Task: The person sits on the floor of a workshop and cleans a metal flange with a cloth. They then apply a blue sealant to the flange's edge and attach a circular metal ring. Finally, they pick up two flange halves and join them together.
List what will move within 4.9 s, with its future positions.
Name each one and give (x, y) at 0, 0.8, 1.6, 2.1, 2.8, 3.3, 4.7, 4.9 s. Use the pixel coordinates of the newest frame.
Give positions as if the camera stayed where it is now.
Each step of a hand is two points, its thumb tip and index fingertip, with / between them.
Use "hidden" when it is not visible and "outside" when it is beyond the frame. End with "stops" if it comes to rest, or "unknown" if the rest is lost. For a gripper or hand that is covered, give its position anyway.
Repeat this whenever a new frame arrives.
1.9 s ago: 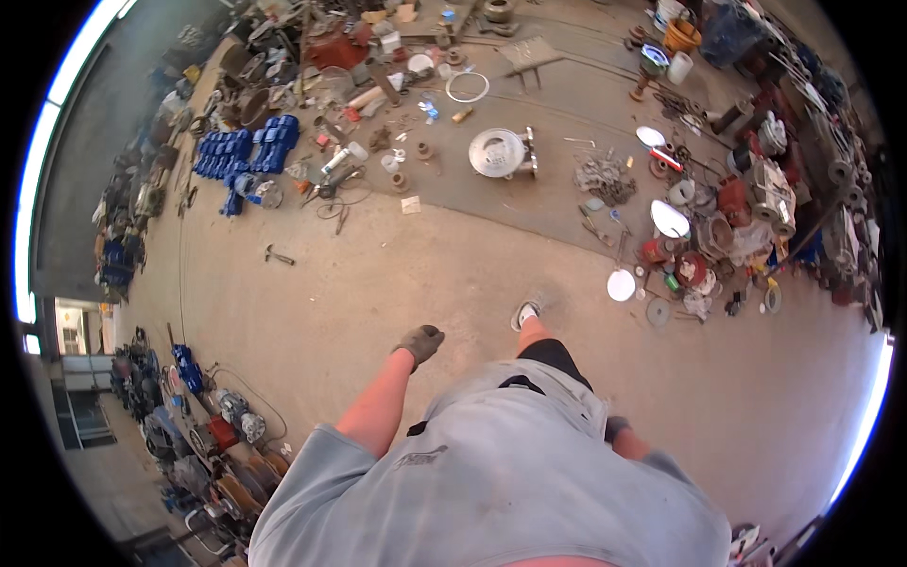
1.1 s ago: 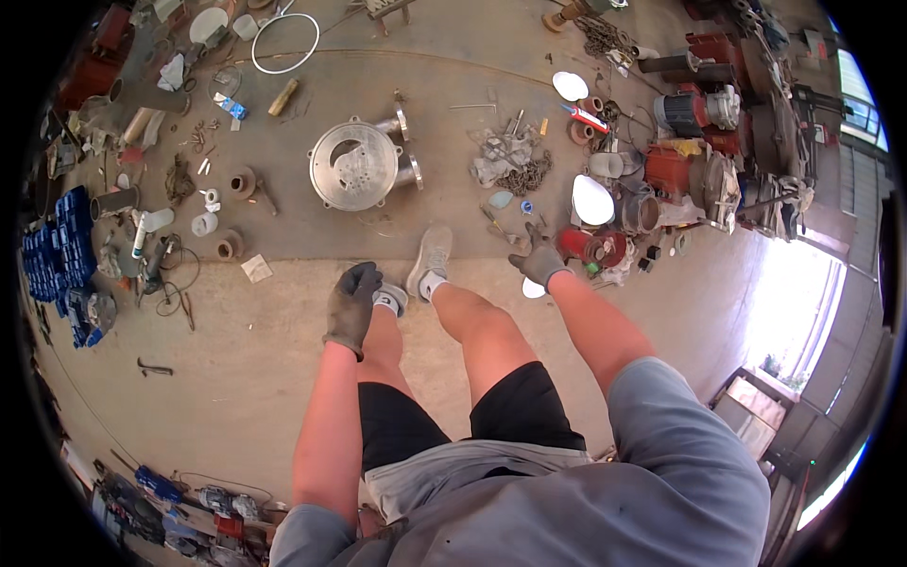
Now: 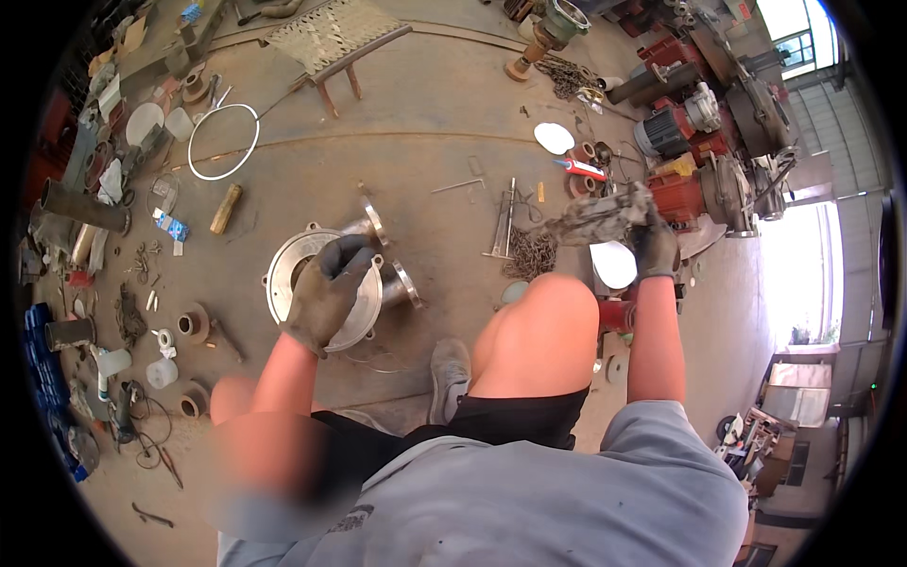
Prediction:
dirty grey cloth rag: (598, 218) (343, 227) (322, 233) (335, 316) (342, 319) (312, 302) hidden (301, 234)
left hand: (363, 256)/(364, 244) (319, 239)/(336, 223) (151, 245)/(159, 237) (150, 255)/(157, 236) (171, 253)/(174, 238) (165, 254)/(178, 237) (189, 262)/(194, 242) (193, 247)/(201, 236)
right hand: (647, 206)/(641, 209) (359, 227)/(363, 189) (320, 249)/(325, 212) (333, 349)/(322, 342) (336, 349)/(327, 343) (280, 325)/(280, 317) (269, 300)/(269, 289) (297, 248)/(296, 235)

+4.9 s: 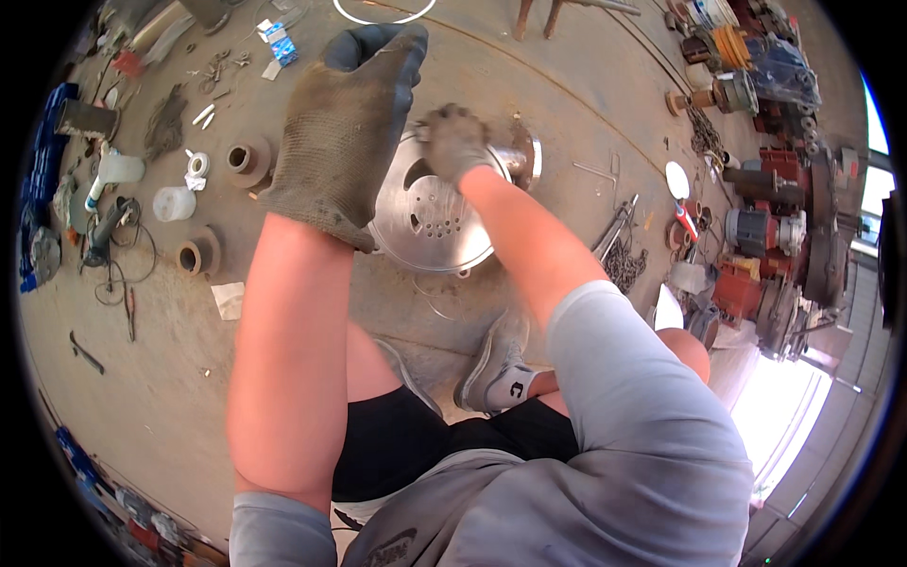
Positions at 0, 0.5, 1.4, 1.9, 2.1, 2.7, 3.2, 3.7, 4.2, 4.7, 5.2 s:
dirty grey cloth rag: (437, 125) (438, 281) (492, 106) (483, 57) (474, 147) (428, 141) (501, 155) (371, 222) (432, 169) (421, 168) (424, 166)
left hand: (409, 37)/(402, 38) (376, 25)/(381, 30) (472, 70)/(521, 77) (382, 7)/(318, 14) (323, 26)/(301, 18) (356, 29)/(350, 10) (349, 19)/(353, 17) (340, 35)/(340, 26) (359, 11)/(368, 7) (315, 21)/(332, 17) (324, 21)/(347, 15)
right hand: (429, 137)/(432, 123) (440, 239)/(447, 229) (552, 115)/(593, 73) (452, 70)/(479, 48) (465, 151)/(490, 133) (431, 155)/(422, 147) (493, 157)/(520, 147) (373, 231)/(370, 216) (424, 181)/(458, 167) (403, 176)/(423, 173) (420, 176)/(440, 163)

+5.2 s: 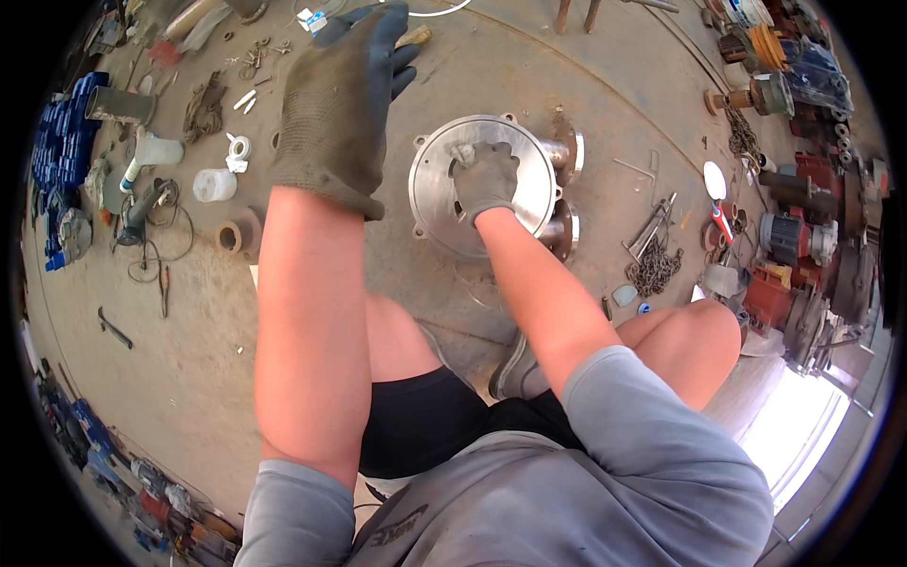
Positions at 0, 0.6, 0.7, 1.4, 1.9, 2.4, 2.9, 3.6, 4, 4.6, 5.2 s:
dirty grey cloth rag: (466, 156) (516, 130) (477, 137) (482, 116) (449, 216) (534, 177) (490, 232) (492, 114) (545, 161) (461, 223) (589, 268)
left hand: (374, 14)/(394, 8) (357, 19)/(375, 13) (371, 11)/(388, 7) (408, 18)/(412, 6) outside outside outside outside (368, 7)/(380, 3) (378, 22)/(384, 15) (485, 82)/(478, 68)
right hand: (463, 166)/(482, 153) (507, 136)/(535, 125) (464, 139)/(491, 128) (475, 123)/(485, 111) (443, 244)/(437, 231) (531, 189)/(532, 171) (482, 260)/(483, 248) (485, 121)/(490, 110) (541, 173)/(545, 157) (455, 241)/(455, 232) (616, 172)/(621, 167)

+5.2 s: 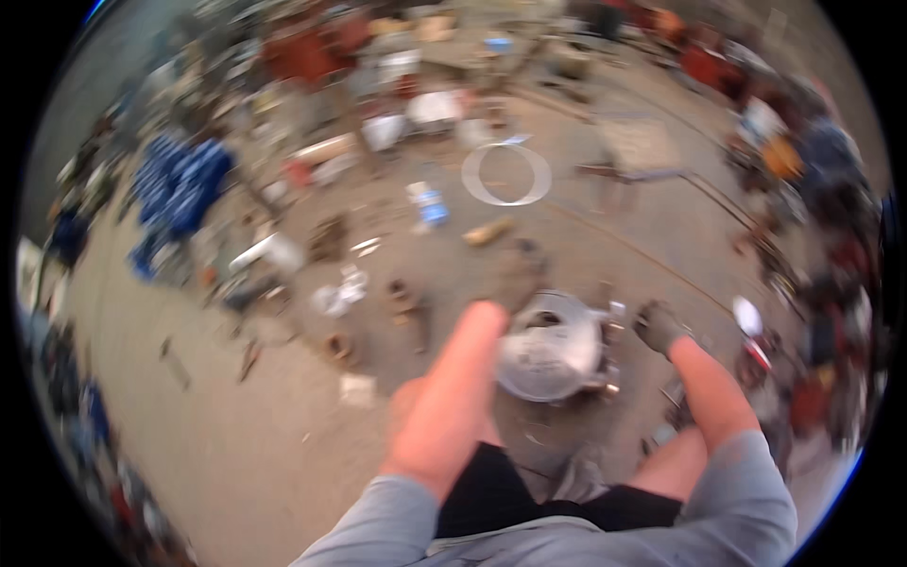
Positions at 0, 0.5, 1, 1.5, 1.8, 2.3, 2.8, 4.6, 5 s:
dirty grey cloth rag: (621, 411) (710, 432) (710, 432) (710, 432) (710, 432) (710, 432) hidden hidden hidden
left hand: (538, 262)/(534, 251) (631, 283)/(640, 321) (631, 359)/(625, 369) (403, 398)/(406, 443) (428, 364)/(406, 401) (817, 127)/(767, 130) (641, 110)/(623, 134) (712, 5)/(706, 6) (706, 8)/(699, 9)
right hand: (637, 324)/(642, 320) (598, 320)/(582, 313) (580, 385)/(573, 383) (752, 550)/outside unknown

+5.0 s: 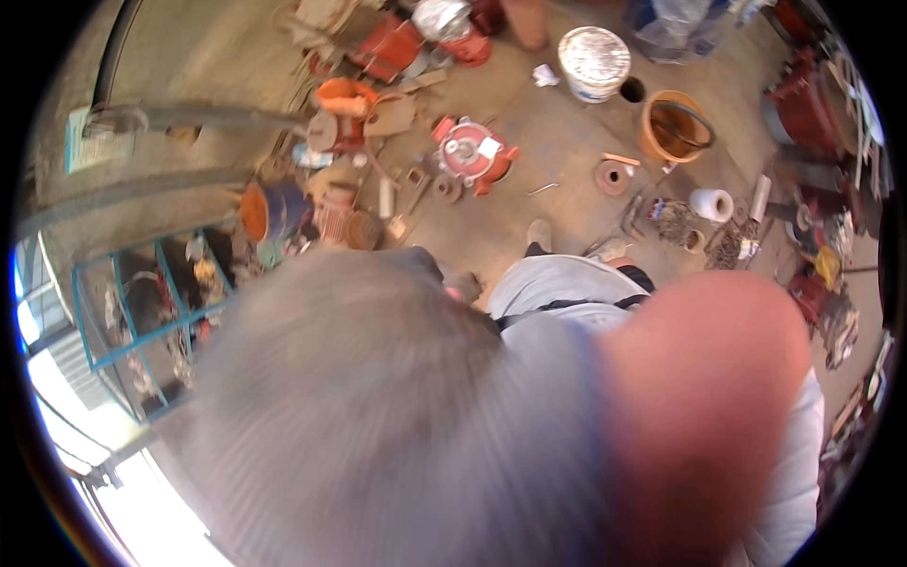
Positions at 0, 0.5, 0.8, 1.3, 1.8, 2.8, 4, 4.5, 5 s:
round white bucket lid: (594, 55) (594, 55) (594, 55) (588, 49) (543, 67) (539, 66) (574, 67) stops
left hand: (479, 287)/(473, 287) (552, 164)/(541, 119) (590, 111)/(589, 91) (585, 76)/(582, 70) (544, 96)/(537, 89) (547, 89)/(537, 84) (579, 99)/(582, 89) (606, 161)/(607, 152) (674, 416)/(678, 408)
right hand: (437, 394)/(442, 370) (670, 140)/(647, 153) (683, 121)/(647, 103) (618, 98)/(619, 99) (590, 64)/(593, 61) (583, 61)/(582, 57) (644, 147)/(645, 140) (660, 303)/(663, 294) (601, 482)/(617, 472)

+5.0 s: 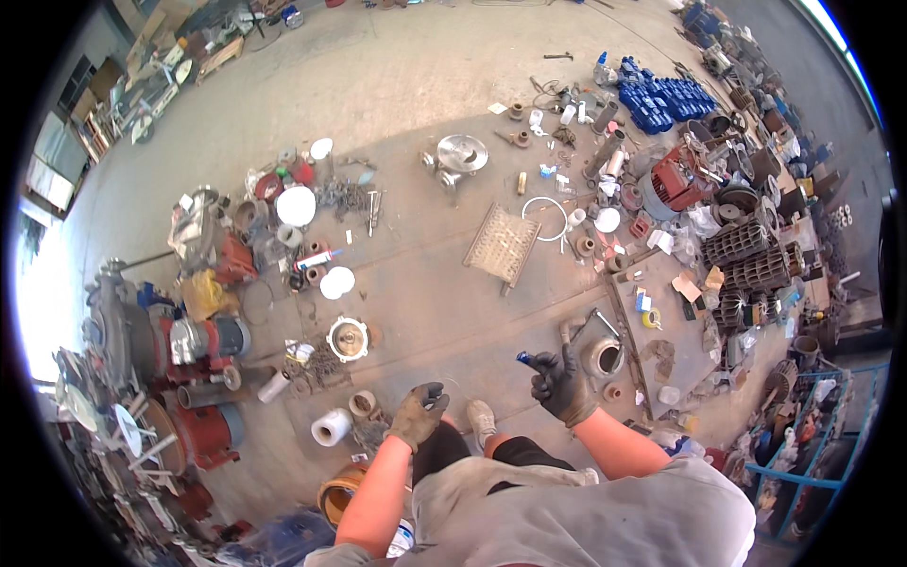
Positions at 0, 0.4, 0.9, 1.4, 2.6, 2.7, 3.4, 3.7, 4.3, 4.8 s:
small folding stool with woven seat: (502, 244) (502, 244) (502, 244) (502, 244) (497, 236) (490, 234) hidden hidden (452, 144) (452, 144)
left hand: (445, 398)/(435, 387) (346, 291)/(345, 291) (369, 125)/(365, 128) (470, 168)/(462, 188) (497, 211)/(496, 217) (498, 211)/(501, 214) (457, 123)/(458, 129) (445, 55)/(454, 57) (438, 65)/(434, 72) (435, 68)/(430, 76)
right hand: (568, 342)/(542, 357) (565, 214)/(543, 217) (547, 67)/(527, 62) (491, 47)/(476, 48) (489, 69)/(474, 68) (490, 66)/(476, 66) (510, 68)/(494, 76) (506, 73)/(487, 85) (463, 121)/(471, 135) (449, 121)/(461, 130)

